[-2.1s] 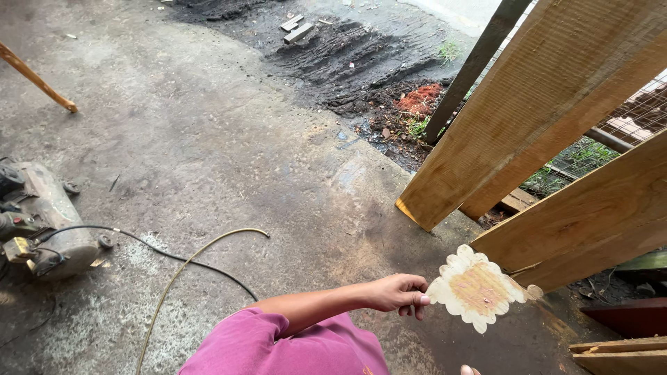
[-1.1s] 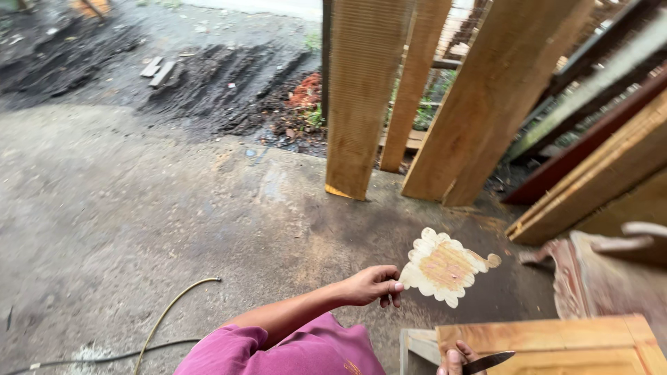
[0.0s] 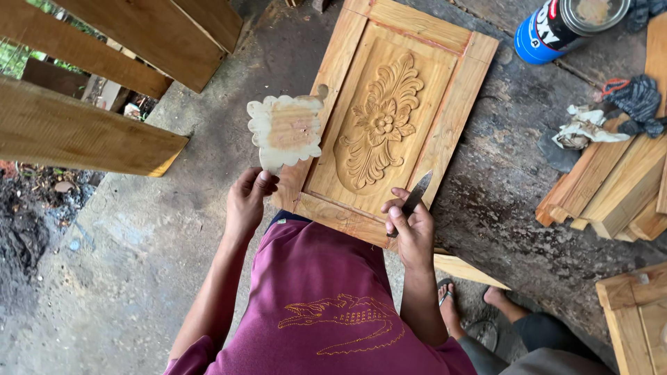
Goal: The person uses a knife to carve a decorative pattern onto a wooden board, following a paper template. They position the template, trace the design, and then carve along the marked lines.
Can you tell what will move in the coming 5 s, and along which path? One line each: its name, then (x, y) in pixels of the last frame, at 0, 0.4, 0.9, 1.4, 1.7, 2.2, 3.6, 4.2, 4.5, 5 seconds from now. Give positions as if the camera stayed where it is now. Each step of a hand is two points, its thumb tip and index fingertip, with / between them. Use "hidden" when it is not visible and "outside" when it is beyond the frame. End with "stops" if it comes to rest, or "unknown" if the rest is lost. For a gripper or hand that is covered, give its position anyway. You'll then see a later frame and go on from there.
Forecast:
scalloped pale wooden template: (287, 129) (371, 100) (401, 69) (409, 58) (409, 61) (408, 59) (411, 63) (408, 61) (410, 60) (407, 50)
black-handled knife: (412, 201) (446, 160) (449, 121) (434, 81) (435, 82) (419, 92) (428, 87) (428, 92) stops
left hand: (268, 171)/(274, 171) (330, 124)/(329, 122) (376, 87)/(367, 91) (381, 76)/(372, 75) (382, 79)/(370, 80) (378, 81)/(370, 79) (392, 91)/(378, 96) (386, 90)/(375, 94) (388, 88)/(376, 93) (385, 79)/(373, 84)
right hand: (393, 207)/(395, 190) (424, 164)/(427, 151) (443, 129)/(448, 126) (437, 96)/(444, 84) (438, 97)/(444, 83) (426, 103)/(431, 91) (431, 102)/(439, 93) (432, 106)/(441, 98) stops

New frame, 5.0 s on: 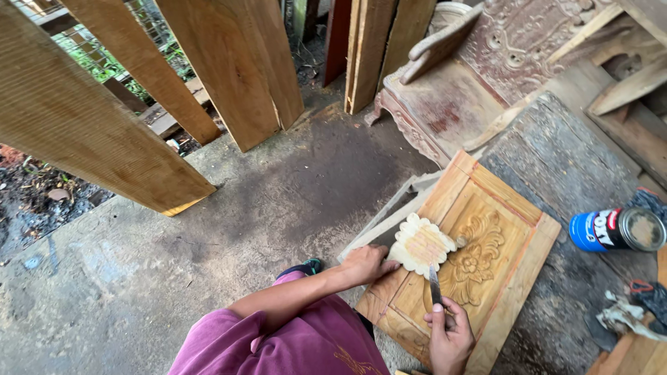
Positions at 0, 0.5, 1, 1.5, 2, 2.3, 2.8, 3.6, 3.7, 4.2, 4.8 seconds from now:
scalloped pale wooden template: (422, 246) (423, 243) (426, 240) (427, 242) (425, 240) (426, 241) (427, 240) (417, 245) (418, 245) (409, 252) (409, 257)
black-handled knife: (436, 291) (436, 292) (438, 291) (438, 294) (439, 292) (437, 293) (434, 286) (450, 325) (446, 330) (427, 335) (422, 325)
left hand: (398, 265)/(384, 258) (399, 263)/(384, 258) (401, 260)/(383, 256) (401, 262)/(383, 258) (401, 260)/(382, 256) (401, 259)/(384, 255) (403, 260)/(384, 256) (392, 260)/(376, 253) (392, 258)/(378, 250) (393, 255)/(378, 246) (399, 255)/(390, 246)
right hand: (436, 307)/(443, 299) (437, 309)/(442, 301) (439, 309)/(445, 302) (439, 311)/(444, 304) (440, 311)/(446, 303) (439, 311)/(444, 303) (436, 305)/(442, 298) (450, 339)/(455, 335) (447, 343)/(452, 338) (433, 352)/(436, 340) (428, 340)/(428, 328)

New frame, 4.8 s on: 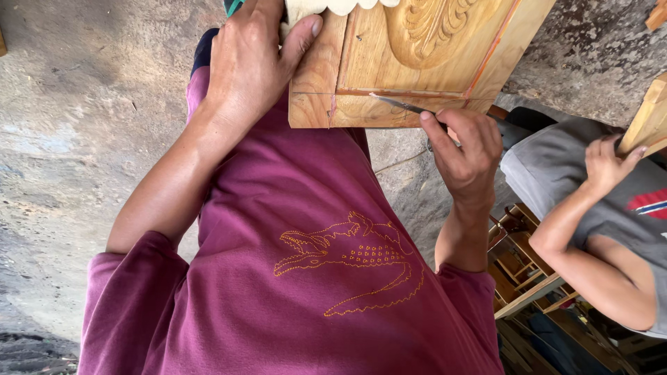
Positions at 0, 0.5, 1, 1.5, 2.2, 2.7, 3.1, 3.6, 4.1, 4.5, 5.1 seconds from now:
scalloped pale wooden template: (331, 4) (315, 10) (291, 19) (292, 18) (292, 19) (288, 21) (287, 22) (294, 23) stops
black-handled knife: (414, 109) (406, 101) (406, 110) (405, 106) (404, 106) (401, 107) (398, 108) (414, 104) (413, 102) (414, 100) (414, 111)
left hand: (312, 23)/(284, 11) (313, 20)/(288, 18) (310, 21)/(285, 23) (313, 19)/(289, 19) (313, 18)/(288, 23) (308, 21)/(284, 19) (307, 23)/(284, 20) (314, 23)/(289, 25) stops
right hand: (431, 122)/(424, 115) (422, 118)/(412, 106) (422, 129)/(415, 113) (420, 127)/(413, 110) (417, 129)/(412, 112) (415, 126)/(408, 111) (414, 126)/(404, 111) (426, 120)/(431, 104) (414, 125)/(421, 106) (417, 126)/(420, 104) (420, 124)/(424, 114)

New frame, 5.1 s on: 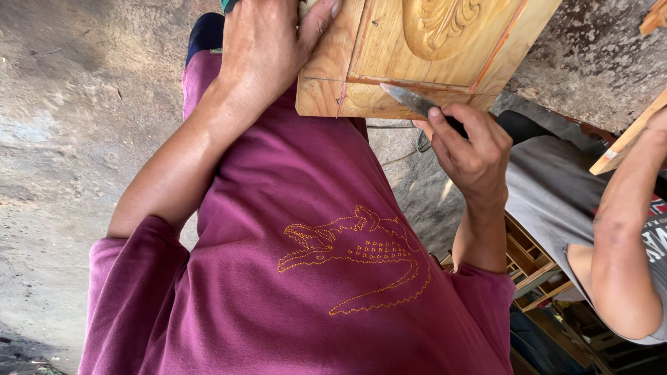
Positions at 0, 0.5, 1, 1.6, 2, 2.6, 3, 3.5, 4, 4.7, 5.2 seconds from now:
black-handled knife: (422, 105) (423, 97) (420, 104) (426, 105) (422, 28) (423, 27) (417, 44) (390, 46) (422, 103) (421, 107) (414, 109)
right hand: (426, 118)/(433, 108) (431, 115)/(431, 101) (428, 122)/(427, 107) (433, 122)/(435, 109) (438, 60)/(436, 39) (433, 58)/(421, 37) (420, 72)/(434, 43) (404, 69)/(410, 41) (435, 122)/(428, 108) (421, 124)/(427, 112) (417, 127)/(421, 114)

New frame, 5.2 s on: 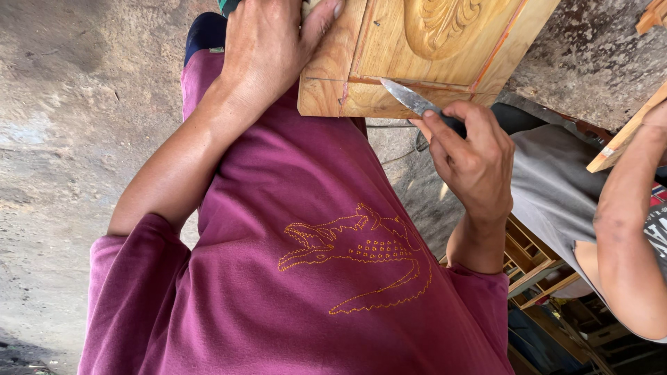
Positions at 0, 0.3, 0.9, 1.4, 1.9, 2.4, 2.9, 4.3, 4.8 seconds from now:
scalloped pale wooden template: (310, 4) (309, 5) (313, 3) (313, 2) (309, 4) outside outside hidden hidden
black-handled knife: (422, 105) (428, 102) (425, 99) (421, 98) (415, 102) (423, 44) (435, 84) (409, 106) (419, 104)
right hand: (424, 123)/(429, 110) (428, 118)/(433, 105) (436, 120)/(433, 104) (425, 118)/(430, 102) (419, 119)/(421, 105) (446, 78)/(443, 63) (453, 106)/(447, 88) (427, 129)/(418, 111) (431, 123)/(425, 104)

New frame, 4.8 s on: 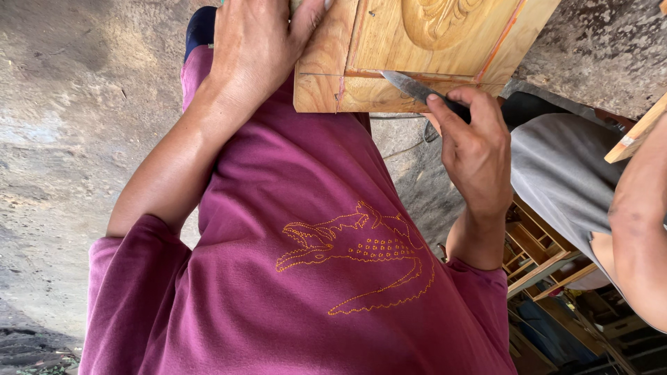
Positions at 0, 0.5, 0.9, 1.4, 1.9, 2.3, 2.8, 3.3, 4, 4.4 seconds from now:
black-handled knife: (426, 95) (433, 89) (425, 84) (421, 85) (413, 82) (430, 74) (483, 83) (531, 90) (474, 139) (449, 160)
left hand: outside/(293, 6) (318, 0)/(295, 9) (319, 1)/(296, 9) (315, 1)/(290, 7) (314, 2)/(290, 9) outside/(286, 8) outside/(287, 1) outside outside (236, 3)/outside
right hand: (440, 115)/(433, 96) (463, 101)/(457, 85) (449, 95)/(445, 78) (431, 103)/(439, 83) (425, 101)/(428, 79) (452, 85)/(450, 72) (446, 18)/outside (516, 110)/(529, 105) (458, 155)/(472, 149) (437, 169)/(443, 161)

